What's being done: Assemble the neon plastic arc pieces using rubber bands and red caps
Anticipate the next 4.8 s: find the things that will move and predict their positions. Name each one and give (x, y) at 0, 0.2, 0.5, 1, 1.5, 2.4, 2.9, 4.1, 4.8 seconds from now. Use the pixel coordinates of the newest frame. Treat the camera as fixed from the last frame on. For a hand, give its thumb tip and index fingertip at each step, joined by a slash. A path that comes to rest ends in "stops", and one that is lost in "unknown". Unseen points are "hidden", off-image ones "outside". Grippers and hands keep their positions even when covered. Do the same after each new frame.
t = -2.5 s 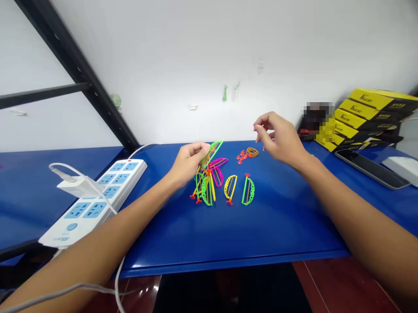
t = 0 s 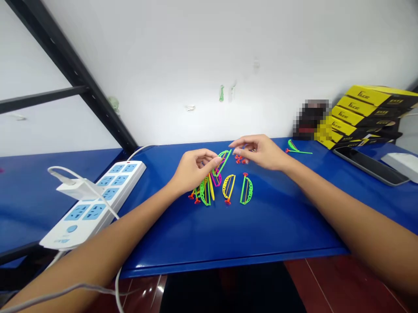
green plastic arc: (222, 161) (224, 165) (223, 166) (190, 142) (195, 160) hidden hidden hidden hidden
green plastic arc: (246, 190) (246, 190) (246, 190) (246, 190) (246, 190) (222, 165) (205, 157) (214, 158) (227, 168)
left hand: (223, 159)/(220, 163) (227, 163)/(223, 166) (228, 163)/(222, 168) (193, 142)/(190, 148) (195, 152)/(193, 156) (224, 164)/(222, 167) (215, 147)/(214, 162) (219, 147)/(217, 164) (229, 167)/(225, 167)
right hand: (234, 153)/(230, 151) (224, 163)/(221, 162) (229, 153)/(231, 154) (246, 149)/(249, 150) (255, 147)/(256, 149) (222, 156)/(228, 152) (242, 140)/(245, 139) (240, 161)/(240, 162) (223, 163)/(219, 161)

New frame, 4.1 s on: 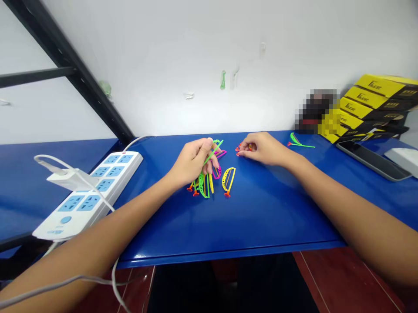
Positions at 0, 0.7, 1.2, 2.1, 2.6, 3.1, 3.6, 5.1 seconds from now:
green plastic arc: (214, 150) (227, 160) (223, 159) (222, 163) (199, 138) (197, 151) hidden hidden
yellow plastic arc: (229, 179) (229, 179) (229, 179) (229, 179) (229, 179) (229, 179) (227, 180) (226, 152)
small red cap: (227, 195) (227, 195) (227, 195) (227, 195) (227, 195) (227, 195) (227, 195) (222, 168)
left hand: (219, 137)/(216, 156) (229, 159)/(225, 159) (230, 158)/(220, 157) (228, 160)/(220, 164) (199, 133)/(196, 139) (198, 147)/(198, 146) (204, 147)/(202, 149) (227, 157)/(223, 162)
right hand: (240, 153)/(240, 155) (223, 154)/(219, 153) (222, 156)/(224, 157) (235, 142)/(237, 149) (248, 142)/(250, 144) (251, 141)/(253, 144) (217, 184)/(227, 175) (223, 147)/(230, 150)

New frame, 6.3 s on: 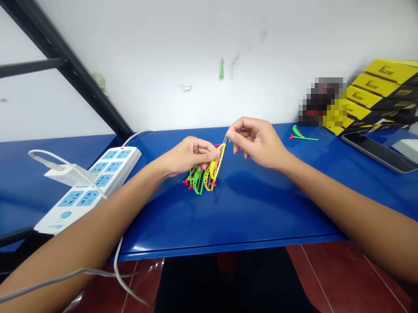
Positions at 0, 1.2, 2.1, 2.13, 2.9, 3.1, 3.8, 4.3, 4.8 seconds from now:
yellow plastic arc: (216, 163) (209, 141) (216, 150) (217, 150) (211, 139) (211, 136) (195, 123) (204, 139) (207, 145)
small red cap: (213, 183) (217, 160) (217, 169) (218, 169) hidden hidden hidden hidden hidden
thin rubber band: (224, 142) (252, 132) hidden hidden hidden hidden hidden hidden hidden
left hand: (226, 156)/(215, 162) (214, 134)/(211, 127) (222, 148)/(224, 135) (223, 149)/(224, 135) (219, 136)/(212, 137) (215, 131)/(207, 134) (194, 114)/(186, 119) (210, 143)/(210, 143) (206, 149)/(199, 151)
right hand: (224, 135)/(230, 141) (249, 126)/(254, 127) (220, 145)/(223, 145) (220, 145)/(223, 144) (216, 156)/(222, 161) (215, 160)/(220, 163) (248, 135)/(245, 141) (252, 139)/(254, 140) (246, 138)/(247, 139)

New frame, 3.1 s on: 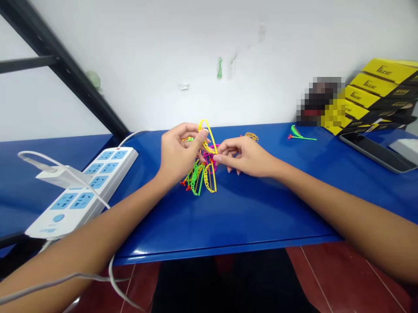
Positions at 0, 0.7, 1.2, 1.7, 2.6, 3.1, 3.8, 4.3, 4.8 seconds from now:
yellow plastic arc: (208, 136) (193, 123) (201, 140) (205, 145) (215, 150) stops
yellow plastic arc: (210, 178) (210, 178) (210, 178) (210, 178) (210, 178) (210, 178) (205, 182) (203, 167) (218, 146)
pink plastic arc: hidden (211, 162) (211, 162) (211, 162) (217, 164) (221, 165) (224, 165) (229, 174) (229, 174)
left hand: (212, 131)/(204, 134) (191, 114)/(183, 119) (208, 143)/(208, 143) (203, 149)/(197, 152) (211, 149)/(205, 149) (212, 152)/(212, 155) (212, 155)/(210, 157) (213, 144)/(212, 149) (215, 148)/(216, 148)
right hand: (213, 160)/(218, 164) (246, 135)/(243, 141) (250, 138)/(253, 140) (244, 137)/(246, 139) (217, 170)/(219, 168) (217, 169)/(215, 167) (215, 173)/(213, 166) (217, 163)/(218, 163) (224, 146)/(223, 146)

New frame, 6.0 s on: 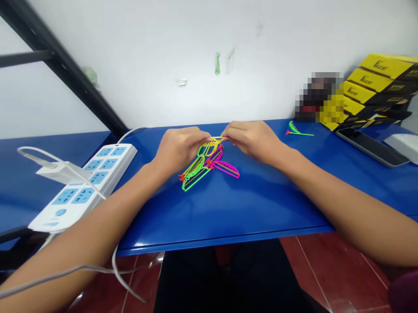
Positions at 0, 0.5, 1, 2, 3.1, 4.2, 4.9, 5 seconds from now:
yellow plastic arc: (215, 139) (194, 126) (206, 148) (218, 146) (219, 150) (216, 146) (219, 158) (221, 158)
left hand: (205, 139)/(210, 142) (195, 116)/(198, 131) (217, 133)/(202, 150) (224, 145)/(222, 146) (226, 150)/(218, 155) (226, 144)/(215, 152) (224, 163)/(214, 168) (226, 162)/(217, 167)
right hand: (229, 137)/(224, 141) (246, 129)/(245, 131) (216, 145)/(212, 142) (221, 130)/(229, 143) (216, 138)/(223, 140) (220, 133)/(234, 141) (216, 139)/(230, 150) (216, 141)/(225, 149)

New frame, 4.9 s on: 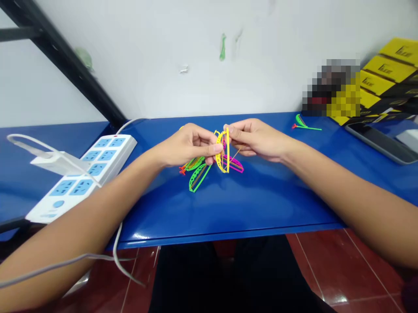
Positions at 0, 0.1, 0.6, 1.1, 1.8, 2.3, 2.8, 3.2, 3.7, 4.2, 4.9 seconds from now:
yellow plastic arc: (223, 150) (227, 151) (229, 140) (225, 138) (225, 159) (220, 135) (193, 109) (195, 137) (193, 136) (193, 136) hidden
green plastic arc: (199, 177) (199, 177) (199, 177) (199, 177) (199, 177) (199, 177) (199, 177) (199, 177) (199, 177) (202, 177) (215, 138)
thin rubber band: (236, 154) (236, 153) hidden hidden (225, 139) (230, 127) (242, 123) hidden hidden hidden hidden
left hand: (229, 156)/(217, 161) (230, 155)/(220, 160) (231, 141)/(220, 150) (231, 140)/(220, 148) (228, 159)/(218, 163) (221, 133)/(210, 142) (189, 105)/(190, 114) (191, 135)/(191, 136) (196, 133)/(191, 130) (202, 129)/(199, 129) (225, 131)/(216, 138)
right hand: (221, 129)/(235, 143) (220, 132)/(229, 141) (218, 132)/(225, 134) (219, 139)/(222, 136) (222, 130)/(227, 130) (232, 111)/(240, 116) (241, 118)/(246, 124) (255, 129)/(256, 128) (208, 197)/(212, 175) (212, 175)/(218, 173) (222, 137)/(222, 132)

